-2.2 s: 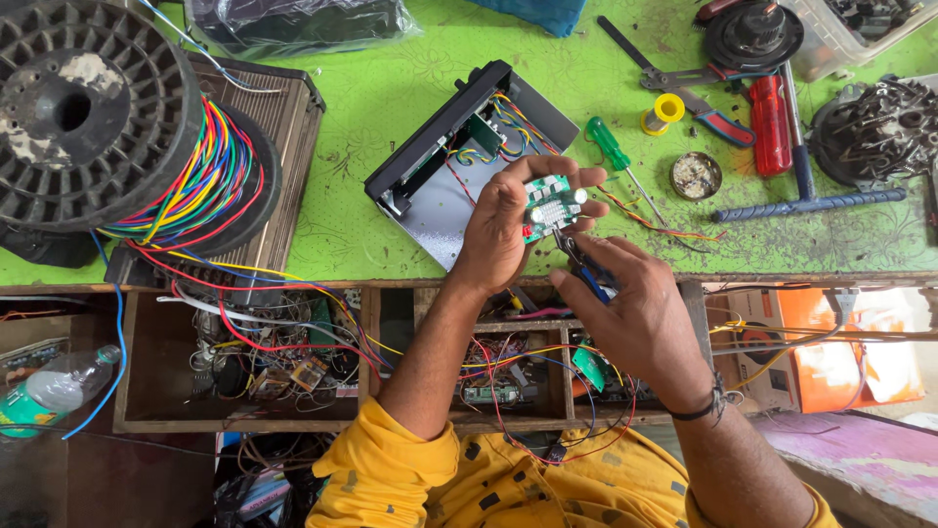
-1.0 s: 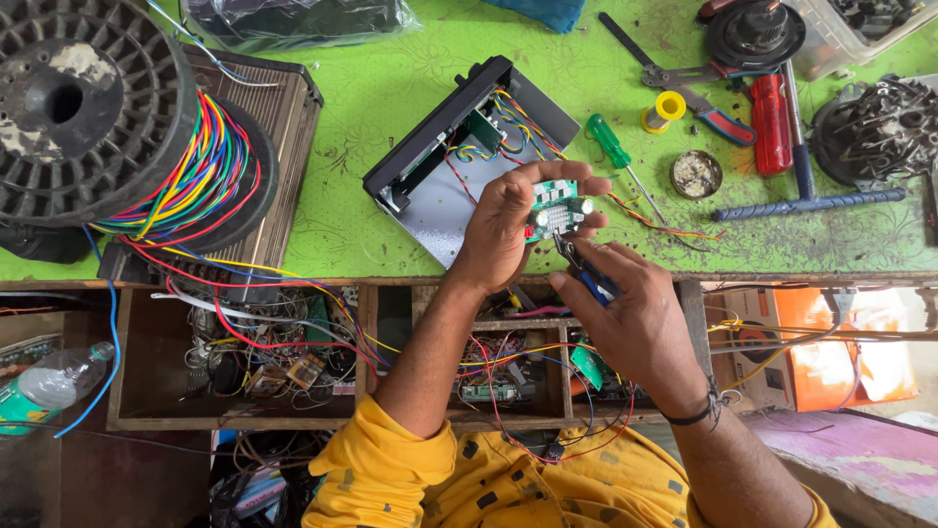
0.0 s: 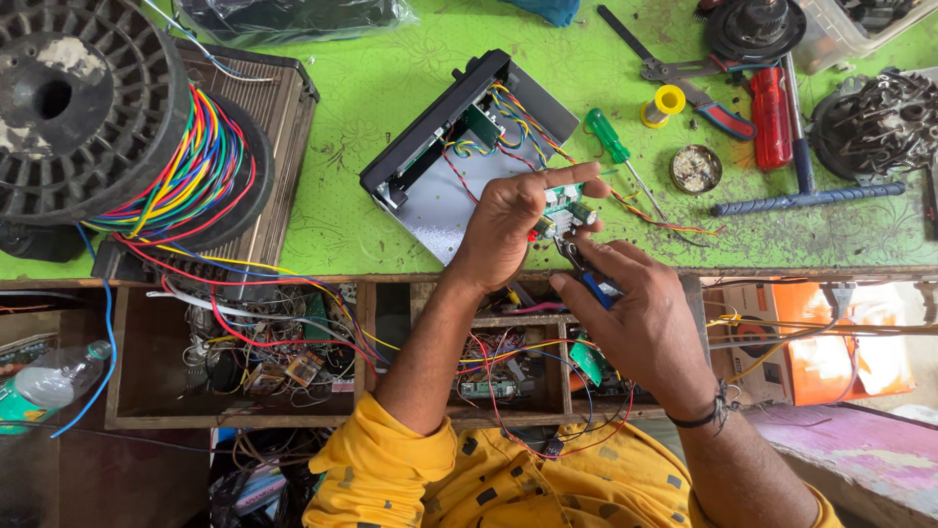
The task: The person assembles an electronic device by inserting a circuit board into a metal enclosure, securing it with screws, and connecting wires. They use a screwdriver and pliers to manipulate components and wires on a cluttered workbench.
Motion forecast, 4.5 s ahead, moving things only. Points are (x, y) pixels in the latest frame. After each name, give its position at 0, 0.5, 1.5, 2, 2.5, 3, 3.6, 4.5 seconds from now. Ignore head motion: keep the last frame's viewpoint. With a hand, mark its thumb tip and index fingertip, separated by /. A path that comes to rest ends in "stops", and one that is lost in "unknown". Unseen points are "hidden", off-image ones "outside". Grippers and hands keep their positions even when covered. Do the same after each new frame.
blue-handled cutting pliers: (589, 277) (591, 277) (603, 277) (590, 279) (586, 276) (587, 272) (591, 276) (614, 240)
left hand: (528, 194)/(557, 216) (532, 193)/(584, 196) (520, 186)/(579, 165) (534, 217)/(583, 169) (546, 221)/(583, 172) (541, 219)/(581, 174) (490, 164)/(564, 170) (496, 154)/(571, 183)
right hand: (558, 286)/(578, 241) (559, 287)/(579, 245) (572, 283)/(585, 232) (558, 281)/(577, 232) (559, 279)/(577, 229) (562, 278)/(577, 227) (562, 278)/(583, 226) (593, 268)/(604, 207)

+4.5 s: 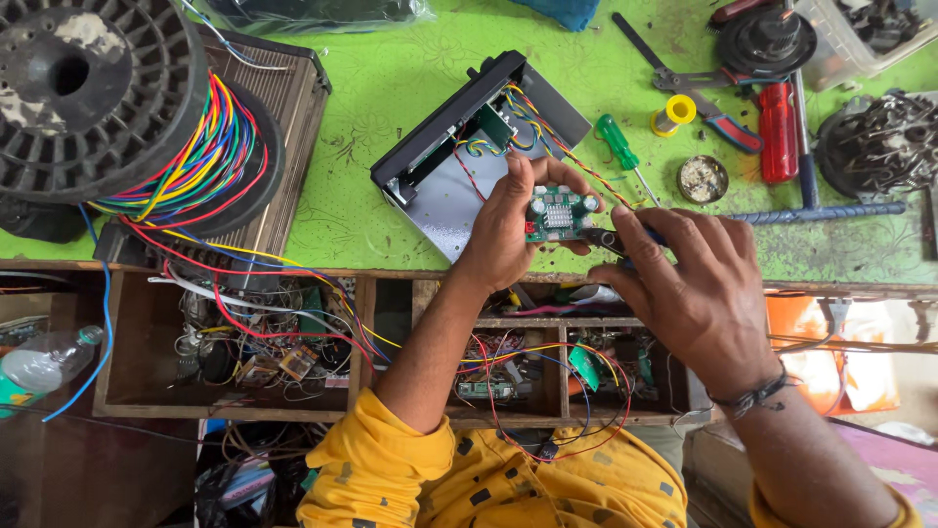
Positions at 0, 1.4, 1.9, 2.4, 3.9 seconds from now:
small green circuit board: (558, 214) (565, 209) (565, 205) (567, 205) (646, 181)
blue-handled cutting pliers: (621, 246) (608, 253) (610, 252) (611, 251) (771, 94)
left hand: (507, 155)/(580, 189) (523, 151)/(587, 189) (522, 149)/(586, 184) (527, 152)/(587, 185) (587, 199)/(595, 147)
right hand: (598, 274)/(613, 214) (588, 256)/(610, 219) (582, 260)/(610, 212) (585, 253)/(609, 215) (644, 210)/(654, 181)

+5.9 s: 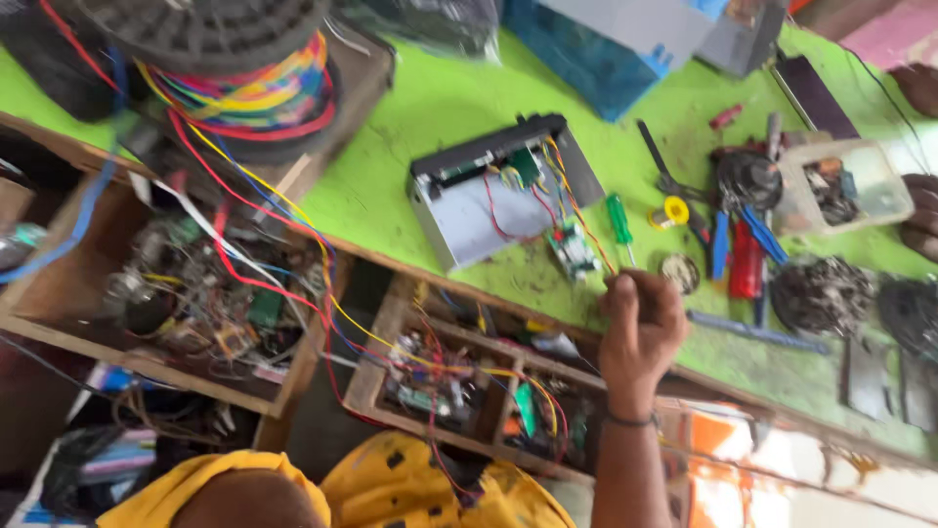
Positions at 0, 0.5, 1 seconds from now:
right hand: (628, 280)/(626, 279) (623, 278)/(617, 274) (589, 270)/(588, 264)

